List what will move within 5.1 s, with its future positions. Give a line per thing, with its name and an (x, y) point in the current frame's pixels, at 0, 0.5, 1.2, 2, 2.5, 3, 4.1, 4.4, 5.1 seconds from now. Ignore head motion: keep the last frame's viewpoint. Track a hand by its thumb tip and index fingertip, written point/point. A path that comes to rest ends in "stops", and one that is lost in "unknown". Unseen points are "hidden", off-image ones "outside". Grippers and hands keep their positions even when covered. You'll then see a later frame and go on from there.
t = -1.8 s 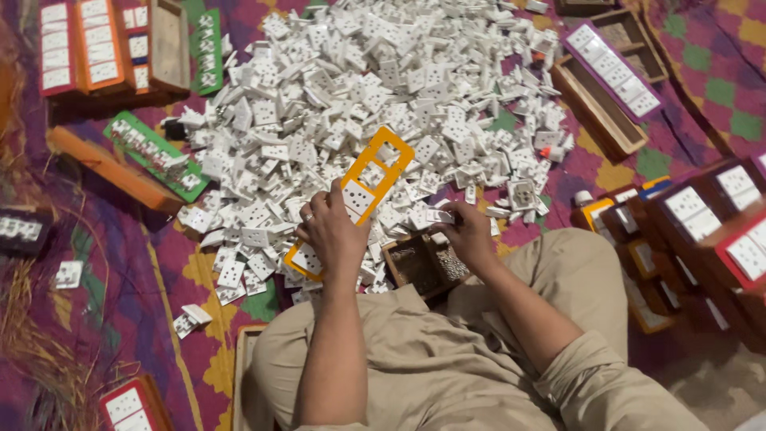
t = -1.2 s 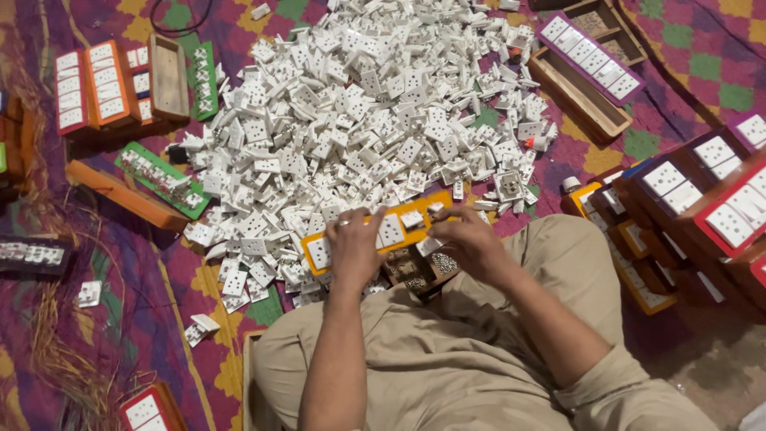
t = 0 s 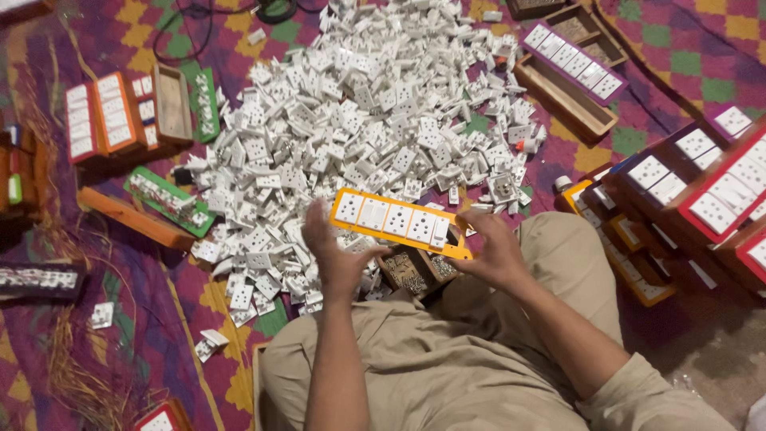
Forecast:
yellow switchboard plate with white sockets: (401, 224) (379, 246) (355, 248) (363, 243) (362, 240) (366, 242) (376, 246) (367, 247) (347, 256)
small white switch: (439, 233) (423, 255) (383, 254) (392, 250) (398, 245) (399, 247) (398, 252) (390, 253) (376, 259)
small white switch: (454, 195) (454, 195) (456, 211) (458, 228) (430, 254) (410, 247) (408, 258) (399, 257) (389, 261)
left hand: (391, 250)/(320, 201) (331, 254)/(377, 216) (297, 255)/(340, 222) (306, 250)/(347, 215) (312, 249)/(349, 212) (318, 250)/(355, 216) (309, 257)/(353, 222) (301, 259)/(339, 220) (291, 273)/(325, 232)
right hand: (452, 258)/(458, 215) (439, 289)/(444, 237) (462, 212)/(448, 193) (477, 231)/(466, 224) (444, 246)/(437, 241) (422, 239)/(427, 217) (431, 259)/(417, 244) (426, 265)/(409, 253) (424, 254)/(415, 248)

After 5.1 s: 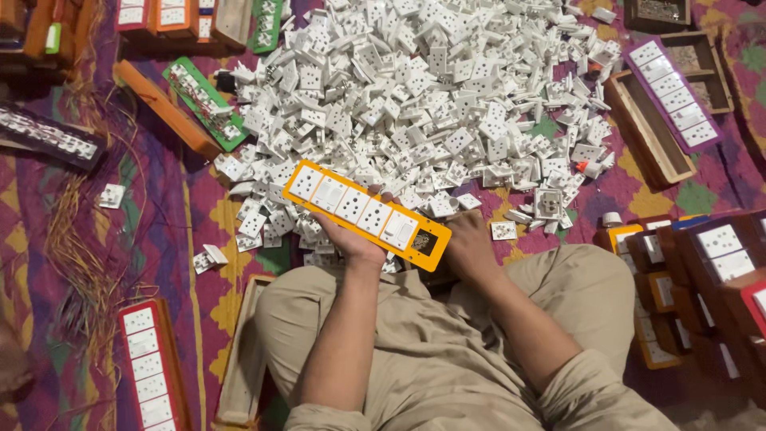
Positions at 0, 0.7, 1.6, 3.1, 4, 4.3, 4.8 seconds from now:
yellow switchboard plate with white sockets: (366, 214) (364, 214) (383, 216) (379, 219) (394, 217) (383, 218) (377, 207)
small white switch: (394, 227) (391, 226) (402, 230) (396, 234) (412, 236) (404, 237) (398, 229)
small white switch: (407, 233) (404, 232) (410, 237) (404, 242) (419, 245) (412, 245) (409, 238)
left hand: (306, 213)/(352, 183) (305, 215)/(352, 184) (322, 201)/(374, 180) (324, 196)/(370, 180) (338, 195)/(391, 183) (337, 196)/(382, 182) (327, 189)/(368, 166)
right hand: (443, 239)/(435, 229) (474, 215)/(483, 198) (401, 255)/(385, 228) (402, 269)/(383, 243) (414, 251)/(412, 238) (424, 246)/(420, 244) (477, 211)/(475, 202)

